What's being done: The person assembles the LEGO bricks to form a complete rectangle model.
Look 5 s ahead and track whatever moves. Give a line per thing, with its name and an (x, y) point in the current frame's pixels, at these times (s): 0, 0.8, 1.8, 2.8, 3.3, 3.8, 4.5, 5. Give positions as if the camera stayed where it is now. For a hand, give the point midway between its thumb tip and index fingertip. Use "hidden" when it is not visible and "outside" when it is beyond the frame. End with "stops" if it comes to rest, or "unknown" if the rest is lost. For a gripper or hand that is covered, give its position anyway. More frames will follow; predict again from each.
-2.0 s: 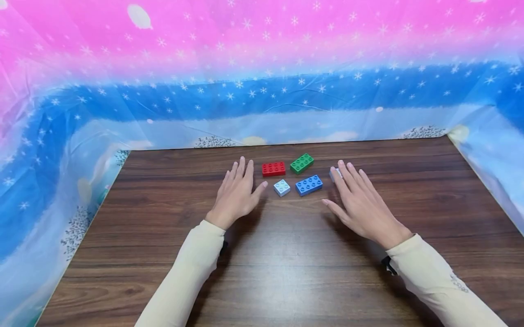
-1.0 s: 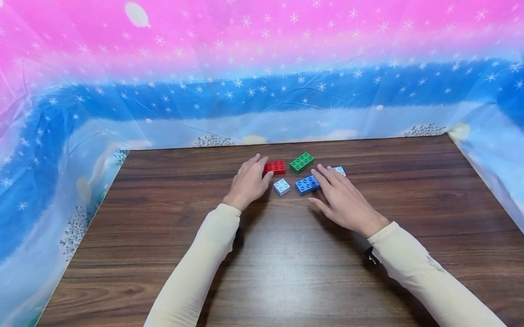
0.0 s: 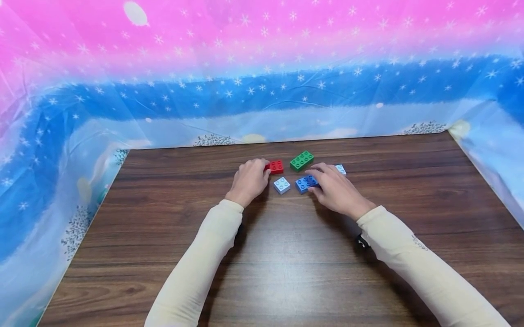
red 2x4 LEGO brick: (275, 167) (265, 174) (257, 188) (270, 198) (279, 197) (283, 195) stops
blue 2x4 LEGO brick: (306, 183) (308, 185) (313, 189) (313, 193) (312, 193) (310, 194) stops
left hand: (265, 167) (257, 173) (249, 188) (262, 198) (269, 197) (274, 195) stops
right hand: (300, 180) (304, 181) (309, 186) (309, 189) stops

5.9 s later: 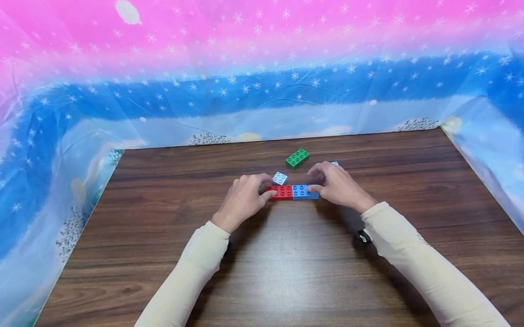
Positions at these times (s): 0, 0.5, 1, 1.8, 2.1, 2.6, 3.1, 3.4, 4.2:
green 2x4 LEGO brick: (297, 158) (297, 158) (297, 158) (297, 159) (297, 160) (296, 161) (299, 160) (300, 159) (299, 169)
left hand: (269, 186) (261, 181) (259, 180) (259, 181) (257, 181) (257, 182) (260, 181) (261, 180) (267, 182)
right hand: (301, 182) (301, 164) (297, 156) (293, 156) (293, 157) (292, 159) (295, 158) (297, 158) (296, 170)

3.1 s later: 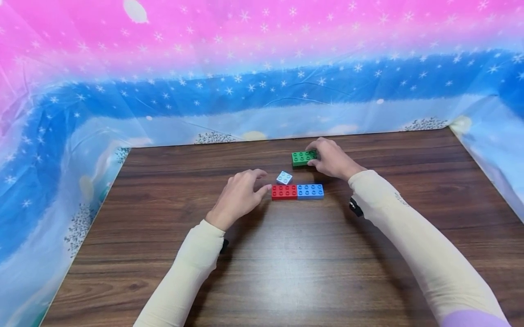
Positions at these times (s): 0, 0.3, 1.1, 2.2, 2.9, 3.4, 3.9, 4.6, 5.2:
green 2x4 LEGO brick: (304, 159) (306, 159) (304, 168) (298, 184) stops
left hand: (264, 180) (266, 179) (272, 182) (278, 186) (282, 184) stops
right hand: (300, 157) (302, 158) (301, 169) (294, 185) stops

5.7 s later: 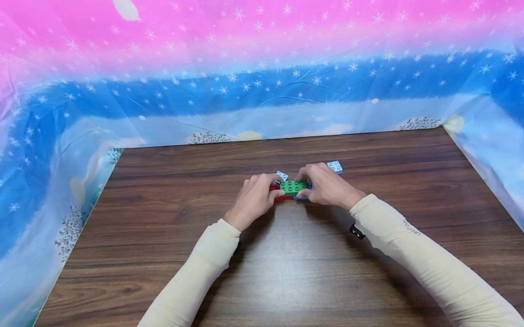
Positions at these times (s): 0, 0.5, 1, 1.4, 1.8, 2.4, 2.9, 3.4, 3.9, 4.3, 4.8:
light blue 2x2 LEGO brick: (335, 166) (335, 166) (335, 166) (335, 166) (334, 168) (333, 169) (330, 171) (326, 176) (319, 181) (316, 183) (314, 185)
right hand: (290, 190) (289, 187) (311, 167) (323, 166) (327, 167) (326, 166) (324, 170) (319, 175) (313, 180) (310, 183) (308, 185)

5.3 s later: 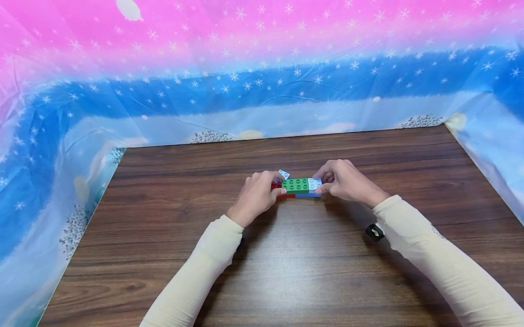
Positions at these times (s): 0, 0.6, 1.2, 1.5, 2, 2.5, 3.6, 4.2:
left hand: (280, 184) (280, 183) (280, 183) (280, 184) (278, 181) (272, 172) (275, 173) (271, 171)

